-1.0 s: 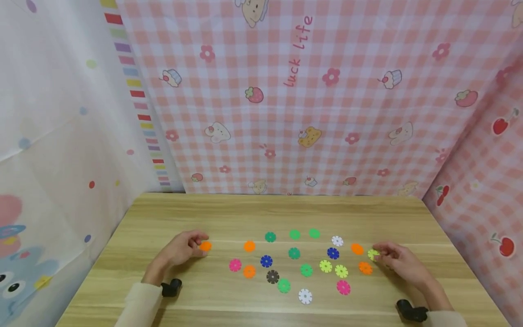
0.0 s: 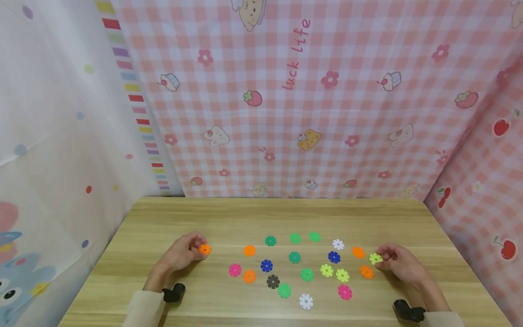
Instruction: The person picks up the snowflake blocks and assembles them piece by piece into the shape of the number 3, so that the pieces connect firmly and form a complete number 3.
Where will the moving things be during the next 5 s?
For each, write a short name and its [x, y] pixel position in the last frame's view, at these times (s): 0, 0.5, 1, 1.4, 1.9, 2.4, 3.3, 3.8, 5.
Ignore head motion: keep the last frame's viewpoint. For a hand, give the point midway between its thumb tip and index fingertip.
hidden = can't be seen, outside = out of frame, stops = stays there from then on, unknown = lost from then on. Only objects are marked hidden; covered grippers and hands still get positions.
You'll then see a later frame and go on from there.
orange snowflake block: [205, 249] [211, 247] [229, 236] [246, 235] [262, 235] [273, 236] [279, 240] [279, 242] [246, 239]
yellow snowflake block: [376, 259] [376, 258] [353, 244] [324, 238] [299, 238] [293, 237] [289, 240] [289, 242] [254, 235]
left hand: [207, 246] [214, 243] [230, 232] [247, 233] [262, 233] [273, 232] [278, 237] [279, 238] [248, 235]
right hand: [369, 255] [371, 254] [350, 239] [323, 236] [299, 235] [293, 234] [290, 239] [292, 242] [276, 254]

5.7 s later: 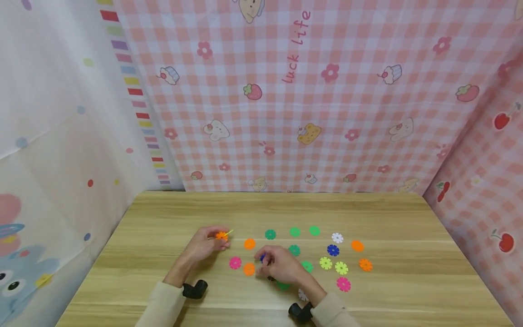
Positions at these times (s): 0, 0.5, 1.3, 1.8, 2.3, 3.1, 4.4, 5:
orange snowflake block: [221, 236] [220, 237] [219, 237] [219, 237] [225, 239] [244, 243] [253, 244] [254, 243]
yellow snowflake block: [229, 233] [227, 235] [225, 234] [226, 234] [231, 234] [250, 236] [265, 241] [266, 241]
orange snowflake block: [249, 269] [249, 269] [250, 268] [250, 269] [252, 262] [269, 239] [273, 234] [272, 235]
left hand: [228, 233] [225, 235] [224, 234] [226, 234] [233, 232] [251, 234] [266, 239] [267, 239]
right hand: [255, 261] [247, 264] [250, 265] [251, 264] [255, 255] [271, 232] stops

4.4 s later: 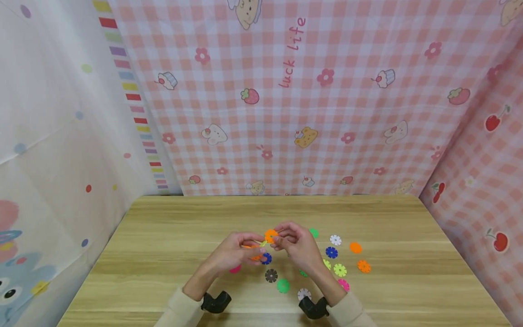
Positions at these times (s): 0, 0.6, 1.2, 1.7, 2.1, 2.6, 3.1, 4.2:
orange snowflake block: [252, 247] [253, 246] [253, 245] [248, 245] [238, 244] [223, 249] stops
yellow snowflake block: [264, 243] [265, 244] [265, 242] [259, 242] [245, 239] [228, 241] [225, 242] hidden
orange snowflake block: [271, 236] [271, 237] [271, 237] [264, 236] [250, 234] [231, 234] [227, 233] [227, 234]
left hand: [264, 242] [266, 242] [267, 240] [261, 239] [248, 234] [232, 231] [228, 230] [228, 230]
right hand: [273, 231] [272, 233] [272, 233] [270, 233] [260, 240] [243, 255] [234, 260] [235, 264]

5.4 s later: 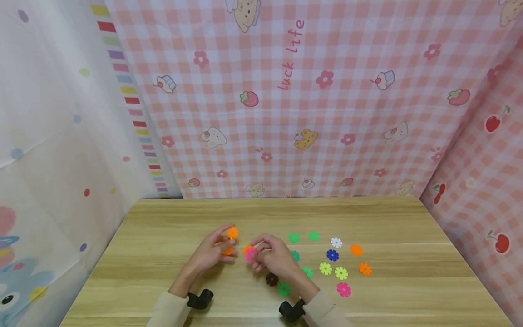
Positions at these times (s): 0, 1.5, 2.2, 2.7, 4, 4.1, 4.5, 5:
orange snowflake block: [227, 251] [252, 254] [252, 257] stops
orange snowflake block: [233, 233] [260, 234] [262, 238] stops
pink snowflake block: [251, 254] [274, 233] stops
left hand: [235, 229] [260, 231] [262, 234] stops
right hand: [252, 247] [273, 229] [272, 232] [273, 227] stops

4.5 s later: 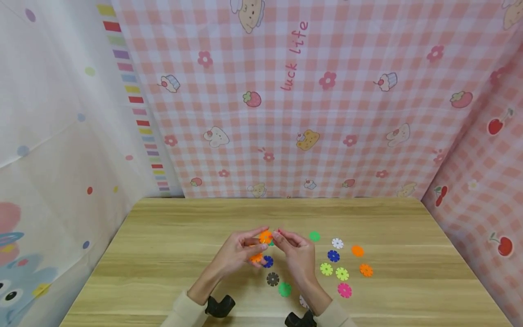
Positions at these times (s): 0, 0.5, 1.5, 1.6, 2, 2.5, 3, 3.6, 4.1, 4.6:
orange snowflake block: [257, 258] [256, 257] [232, 257] [232, 257] [229, 256] [229, 257] [229, 259] [239, 258] [244, 261] [247, 263]
orange snowflake block: [266, 237] [265, 237] [239, 238] [237, 239] [235, 238] [235, 239] [235, 240] [246, 238] [252, 242] [256, 243]
pink snowflake block: [275, 233] [275, 233] [247, 234] [245, 235] [243, 235] [243, 236] [243, 238] [255, 236] [261, 240] [265, 241]
blue snowflake block: [268, 262] [268, 262] [268, 262] [268, 262] [268, 262] [267, 261] [268, 262] [271, 246] [274, 239] [274, 237]
left hand: [266, 234] [266, 234] [241, 234] [239, 234] [238, 235] [237, 235] [238, 236] [249, 235] [255, 238] [259, 240]
right hand: [274, 228] [276, 226] [270, 249] [269, 251] [267, 255] [267, 257] [268, 259] [273, 239] [275, 233] [276, 232]

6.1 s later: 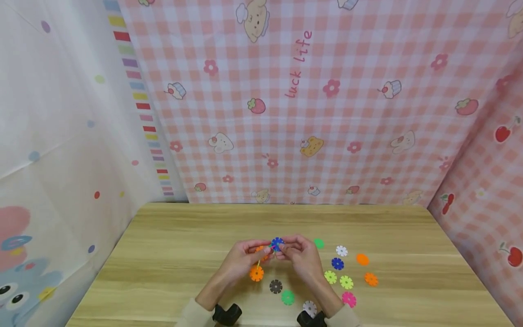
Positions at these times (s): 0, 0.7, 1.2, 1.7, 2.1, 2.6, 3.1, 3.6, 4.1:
orange snowflake block: [257, 273] [255, 275] [244, 275] [232, 271] [229, 272] [231, 272] stops
yellow snowflake block: [259, 263] [257, 264] [245, 264] [232, 261] [228, 261] [230, 262] stops
orange snowflake block: [261, 249] [258, 250] [245, 249] [235, 253] [232, 254] [234, 254] stops
pink snowflake block: [270, 246] [268, 247] [254, 247] [239, 244] [235, 244] [237, 243] [237, 245] stops
blue snowflake block: [277, 243] [274, 243] [261, 243] [245, 238] [241, 239] [243, 239] [243, 239] [244, 240] [247, 240]
left hand: [269, 242] [267, 241] [256, 239] [241, 234] [237, 234] [239, 234] [239, 234] [240, 236] [243, 235]
right hand: [279, 240] [275, 238] [269, 238] [259, 248] [254, 250] [253, 251] [253, 253] [255, 255] [262, 248]

